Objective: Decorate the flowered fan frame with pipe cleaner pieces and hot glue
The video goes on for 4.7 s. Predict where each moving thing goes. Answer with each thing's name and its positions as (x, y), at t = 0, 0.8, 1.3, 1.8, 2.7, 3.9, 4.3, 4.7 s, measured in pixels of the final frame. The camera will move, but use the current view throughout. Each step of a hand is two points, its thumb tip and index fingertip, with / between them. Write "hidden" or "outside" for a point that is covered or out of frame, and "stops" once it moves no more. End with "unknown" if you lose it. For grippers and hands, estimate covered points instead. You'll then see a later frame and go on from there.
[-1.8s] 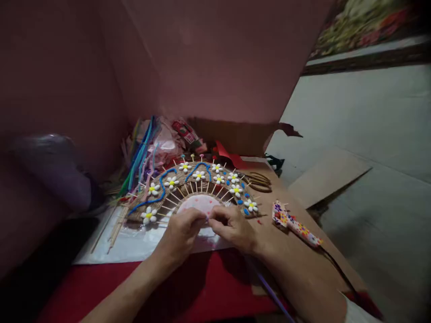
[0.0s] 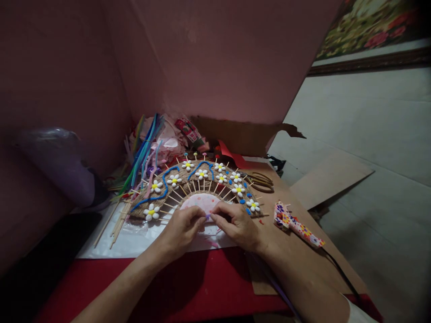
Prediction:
left hand: (207, 219)/(207, 227) (204, 217)/(205, 225) (210, 214)/(206, 222) (207, 215)/(209, 220) (210, 216)/(209, 224) (207, 218)/(209, 224) (206, 217)/(211, 222) (204, 206)/(201, 216)
right hand: (215, 216)/(212, 223) (211, 224)/(208, 231) (210, 216)/(214, 223) (209, 220)/(208, 228) (211, 217)/(210, 226) (211, 218)/(211, 226) (213, 219)/(213, 227) (211, 211)/(209, 217)

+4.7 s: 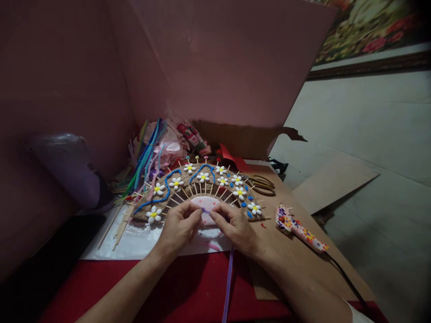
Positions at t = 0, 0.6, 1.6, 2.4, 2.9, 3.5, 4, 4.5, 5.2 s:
purple pipe cleaner: (206, 212) (213, 223) (209, 216) stops
left hand: (205, 208)/(202, 218) (214, 221)/(208, 232) (208, 216)/(211, 221) (208, 219)/(212, 226) (206, 220)/(210, 225) (209, 222)/(210, 230) (213, 214)/(209, 220) stops
right hand: (213, 214)/(210, 220) (212, 215)/(216, 220) (211, 217)/(212, 226) (211, 221)/(211, 228) (214, 221)/(212, 227) (214, 224)/(216, 233) (214, 218)/(211, 225) (214, 218)/(211, 225) (214, 215)/(216, 226)

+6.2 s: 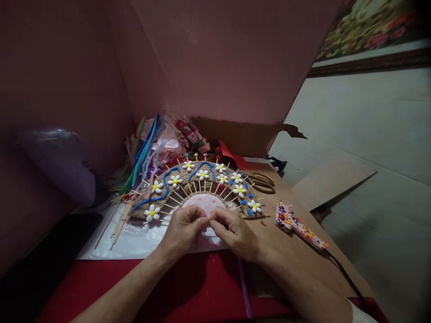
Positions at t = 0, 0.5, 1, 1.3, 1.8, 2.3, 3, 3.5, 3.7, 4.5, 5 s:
left hand: (212, 219)/(206, 224) (210, 214)/(208, 219) (208, 210)/(207, 218) (211, 211)/(207, 218) (211, 216)/(206, 212) (210, 218)/(207, 213) (209, 219)/(207, 230) (208, 223)/(205, 235) (207, 223)/(205, 234) (207, 220)/(203, 232) (209, 225)/(202, 239)
right hand: (212, 223)/(214, 231) (213, 216)/(213, 224) (214, 218)/(211, 223) (213, 221)/(210, 223) (210, 216)/(215, 223) (211, 220)/(209, 225) (213, 220)/(211, 226) (214, 224)/(219, 230) (213, 223)/(217, 230) (212, 220)/(213, 226) (215, 224)/(219, 231)

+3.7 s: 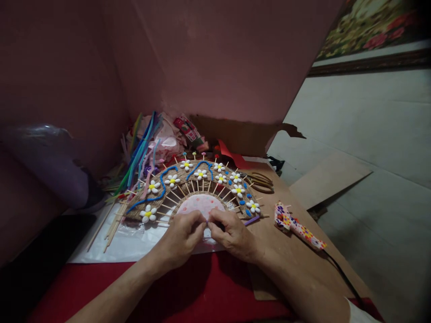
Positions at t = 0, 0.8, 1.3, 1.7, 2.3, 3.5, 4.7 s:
purple pipe cleaner: (207, 223) (205, 219) (208, 226) (208, 224) (208, 217) stops
left hand: (205, 224)/(203, 235) (205, 221)/(201, 233) (207, 227)/(200, 241) (206, 224)/(200, 238) (209, 220)/(205, 235) (205, 214)/(207, 223) (205, 216)/(208, 210)
right hand: (211, 224)/(215, 231) (210, 222)/(211, 228) (213, 226)/(217, 232) (211, 225)/(215, 232) (211, 220)/(213, 228) (215, 213)/(213, 222) (213, 216)/(212, 224)

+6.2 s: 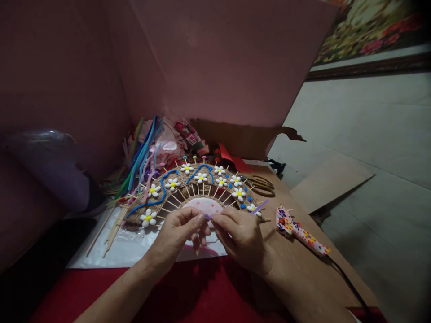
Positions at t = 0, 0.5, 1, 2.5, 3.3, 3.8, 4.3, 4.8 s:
left hand: (207, 215)/(209, 227) (210, 218)/(207, 224) (209, 225)/(207, 228) (204, 220)/(201, 224) (208, 219)/(205, 226) (208, 217)/(206, 222) (209, 222)/(208, 228) (207, 217)/(205, 225)
right hand: (216, 224)/(210, 224) (216, 227)/(210, 228) (220, 233)/(209, 230) (213, 237)/(207, 239) (213, 237)/(205, 240) (214, 229)/(209, 235) (218, 222)/(215, 228) (215, 225)/(210, 230)

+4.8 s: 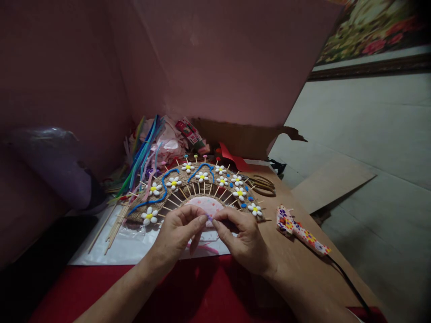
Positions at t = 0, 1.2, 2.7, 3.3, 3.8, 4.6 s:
purple pipe cleaner: (209, 220) (212, 225) (210, 220) (206, 225) (209, 229) (208, 223)
left hand: (209, 215)/(207, 223) (215, 226)/(210, 233) (209, 219)/(205, 217) (209, 222)/(203, 221) (208, 227)/(207, 222) (209, 223)/(210, 218)
right hand: (216, 224)/(211, 228) (215, 220)/(215, 225) (216, 223)/(216, 229) (214, 233)/(209, 239) (214, 226)/(210, 228) (212, 229)/(208, 235)

